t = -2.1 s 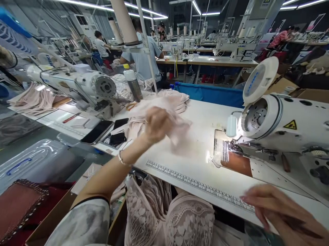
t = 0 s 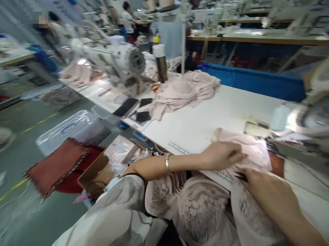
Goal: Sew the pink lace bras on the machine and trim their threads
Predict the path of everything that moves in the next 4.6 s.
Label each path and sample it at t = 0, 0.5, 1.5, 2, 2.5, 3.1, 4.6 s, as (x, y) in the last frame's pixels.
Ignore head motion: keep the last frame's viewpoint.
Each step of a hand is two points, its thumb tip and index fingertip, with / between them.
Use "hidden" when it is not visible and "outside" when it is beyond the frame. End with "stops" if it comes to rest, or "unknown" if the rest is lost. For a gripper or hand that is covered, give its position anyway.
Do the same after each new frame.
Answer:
pink lace bra: (249, 171) (269, 184) (262, 185) (263, 185) (262, 186) (265, 186) (256, 168)
black and orange thread snips: (242, 176) (287, 166) (260, 160) (255, 160) (254, 159) (264, 164) (263, 168)
left hand: (240, 154)/(233, 161) (254, 181)/(266, 167) (257, 168)/(259, 151) (254, 167)/(260, 151) (255, 165)/(259, 148) (248, 162)/(258, 163) (256, 158)/(254, 158)
right hand: (238, 176)/(240, 180) (298, 174)/(287, 172) (265, 156)/(261, 156) (265, 157)/(257, 149) (264, 157)/(256, 147) (271, 163)/(260, 152) (275, 172)/(258, 149)

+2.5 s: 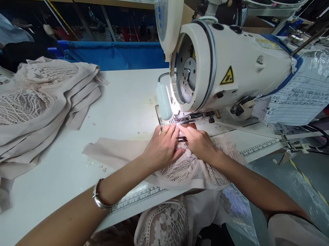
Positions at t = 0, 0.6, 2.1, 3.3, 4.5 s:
pink lace bra: (196, 165) (198, 164) (185, 152) (185, 142) (179, 136)
black and orange thread snips: (182, 139) (189, 138) (190, 141) hidden (192, 133)
left hand: (184, 147)/(179, 128) (179, 150)/(186, 142) (180, 144)/(180, 142) (183, 148)/(177, 134) (178, 140)/(176, 128)
right hand: (186, 133)/(178, 126) (192, 135)/(182, 130) (197, 139)/(180, 126) unknown

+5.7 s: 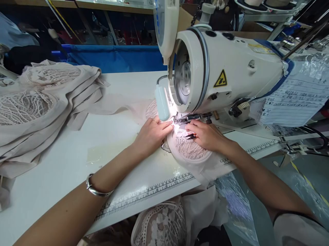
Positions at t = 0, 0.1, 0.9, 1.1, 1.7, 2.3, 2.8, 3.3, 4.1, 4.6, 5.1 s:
pink lace bra: (174, 131) (175, 131) (176, 133) (175, 133) (171, 131) (170, 131) (163, 132) (157, 125) (155, 121) (152, 117) (153, 113)
black and orange thread snips: (191, 137) (192, 131) (194, 130) (192, 133) (189, 136) (196, 137) (193, 141) (194, 144) (191, 143) (192, 143) (194, 144)
left hand: (164, 128)/(171, 130) (167, 130)/(171, 131) (173, 143)/(177, 131) (172, 142)/(177, 131) (165, 132)/(174, 126) (178, 141)/(180, 142) (173, 133)/(174, 137) (171, 133)/(172, 137) (173, 134)/(170, 127) (172, 133)/(171, 131) (174, 137)/(179, 134)
right hand: (194, 134)/(187, 132) (189, 131)/(191, 133) (188, 130)/(191, 130) (194, 131)/(182, 128) (193, 133)/(180, 130) (196, 135)/(185, 136) (191, 132)/(179, 135) (187, 134)/(177, 136) (188, 133)/(177, 134) (189, 132)/(179, 135) (188, 134)/(182, 137)

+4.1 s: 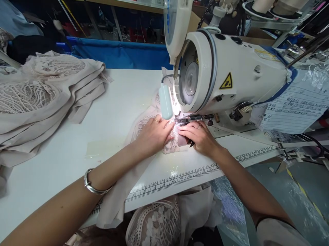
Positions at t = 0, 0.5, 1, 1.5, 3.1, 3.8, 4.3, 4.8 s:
pink lace bra: (157, 120) (154, 116) (155, 112) (150, 107) (149, 102) stops
pink lace bra: (44, 82) (44, 82) (44, 82) (44, 82) (171, 165) (170, 164) (169, 172) (171, 166)
black and orange thread snips: (191, 143) (192, 144) (194, 145) (193, 142) (200, 178) (184, 155) (179, 168) (179, 158)
left hand: (173, 133)/(171, 127) (173, 133)/(172, 131) (174, 137)/(180, 134) (164, 129)/(176, 129) (106, 135)/(109, 117) (149, 197)/(161, 189) (172, 178)/(164, 194) (143, 165)/(164, 164)
right hand: (188, 133)/(177, 133) (189, 133)/(179, 134) (188, 134)/(182, 137) (193, 132)/(182, 134) (177, 186)/(181, 191) (170, 154)/(174, 159) (164, 170)/(172, 174) (165, 162)/(171, 169)

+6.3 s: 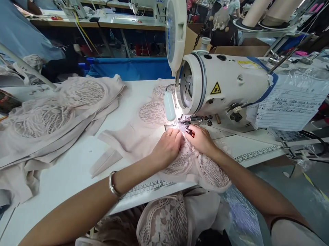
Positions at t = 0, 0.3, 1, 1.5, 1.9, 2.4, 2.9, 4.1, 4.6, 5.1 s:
pink lace bra: (191, 159) (195, 163) (195, 164) (196, 164) (195, 164) (194, 162) (188, 156) (185, 150) (184, 146) (185, 143)
black and orange thread snips: (190, 132) (191, 135) (184, 141) (184, 141) (185, 138) (189, 139) (188, 136) (192, 141) stops
left hand: (181, 139)/(181, 137) (183, 145)/(181, 136) (184, 145)/(183, 136) (183, 144)/(181, 131) (183, 143)/(181, 130) (175, 145)/(183, 142) (179, 143)/(177, 139) (184, 146)/(180, 143) (182, 145)/(179, 141) (182, 144)/(181, 139)
right hand: (185, 132)/(190, 136) (184, 135)/(189, 134) (187, 135)/(181, 131) (189, 136)/(181, 130) (189, 135)/(182, 129) (192, 137)/(182, 132) (191, 133)/(187, 136) (197, 139)/(183, 130) (197, 135)/(183, 134) unknown

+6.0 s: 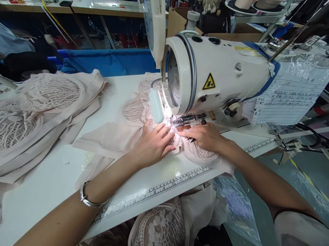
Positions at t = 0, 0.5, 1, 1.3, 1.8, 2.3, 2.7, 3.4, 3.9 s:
pink lace bra: (138, 104) (138, 104) (98, 99) (61, 95) (36, 92) hidden hidden hidden hidden
black and orange thread snips: (191, 139) (190, 146) (187, 156) (142, 145) (131, 119) (161, 174) outside (246, 229) (245, 242)
left hand: (174, 144)/(173, 135) (170, 137)/(171, 130) unknown

